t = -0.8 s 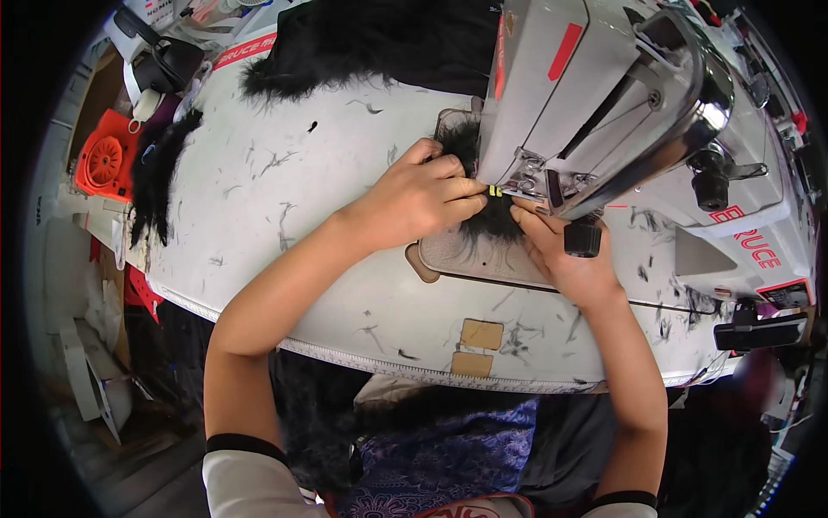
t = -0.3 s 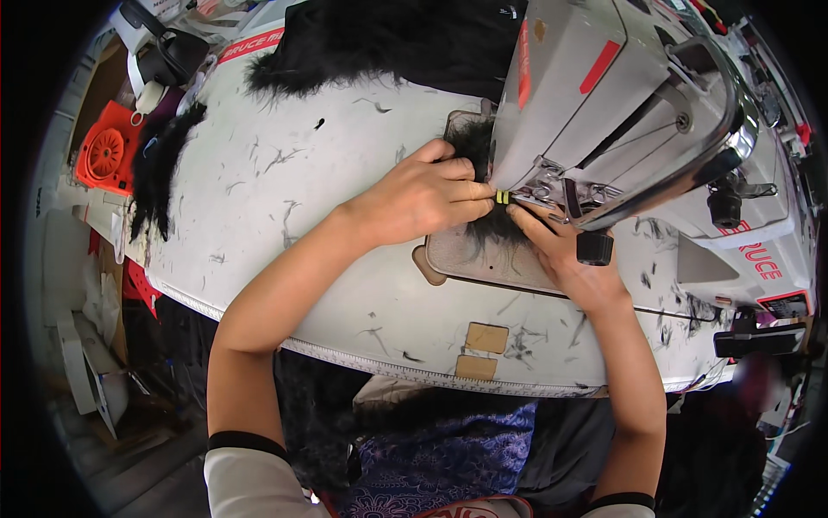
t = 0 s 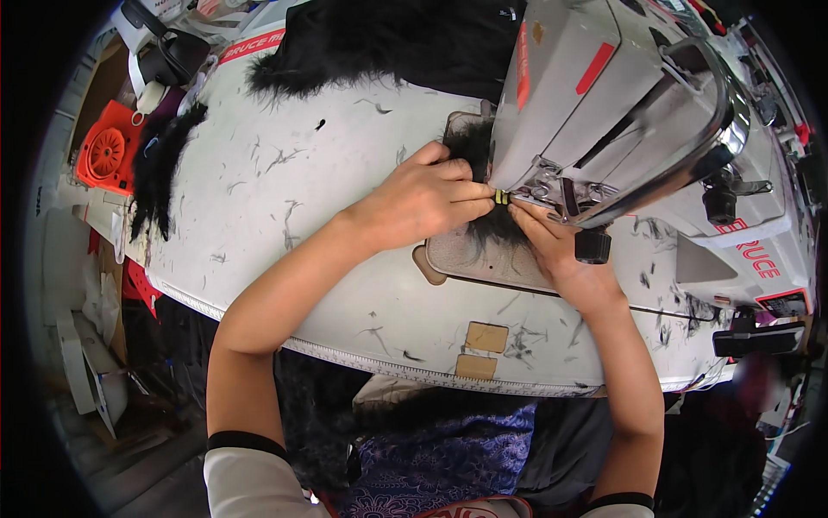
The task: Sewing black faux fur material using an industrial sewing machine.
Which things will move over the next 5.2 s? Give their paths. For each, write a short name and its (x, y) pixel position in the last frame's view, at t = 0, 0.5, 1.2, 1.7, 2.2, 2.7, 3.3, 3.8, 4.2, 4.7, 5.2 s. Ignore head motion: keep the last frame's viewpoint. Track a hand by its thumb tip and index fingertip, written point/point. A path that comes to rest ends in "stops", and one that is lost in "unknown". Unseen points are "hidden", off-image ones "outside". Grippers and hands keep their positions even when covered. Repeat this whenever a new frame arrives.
left hand: (460, 215)/(481, 205) (461, 207)/(479, 197) (459, 224)/(479, 210) (460, 224)/(468, 224) (453, 230)/(465, 226) (449, 217)/(469, 210) (434, 222)/(461, 212) (458, 212)/(484, 201) (459, 208)/(484, 198) (463, 207)/(486, 197) (460, 200)/(480, 191)

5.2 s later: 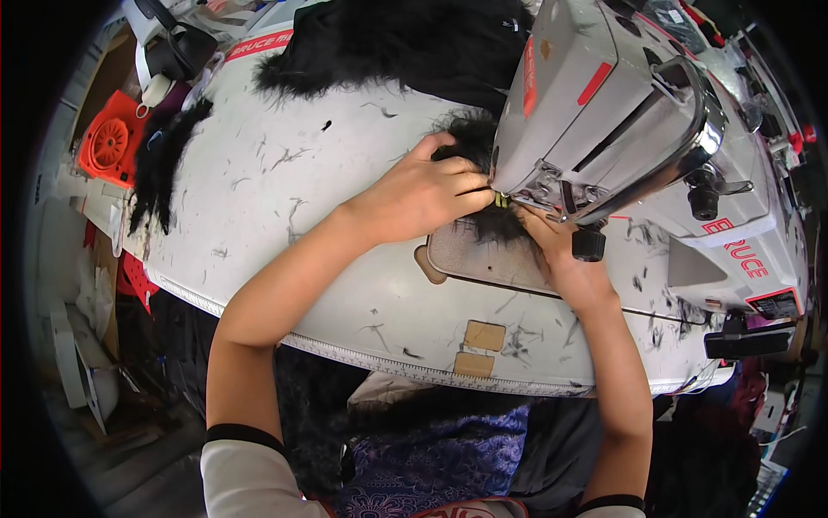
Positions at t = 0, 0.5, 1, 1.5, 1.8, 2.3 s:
black fabric piece with fur trim: (490, 214) (487, 217) (497, 217) (501, 235) (480, 231) (479, 237)
left hand: (460, 203)/(480, 196) (452, 230)/(460, 223) (455, 243)/(469, 231) (456, 249)/(469, 238) (448, 225)/(464, 217) (443, 227)/(470, 225)
right hand: (548, 240)/(521, 210) (533, 250)/(513, 224) (550, 247)/(541, 223) (532, 261)/(527, 233) (528, 245)/(517, 219) (533, 251)/(512, 229)

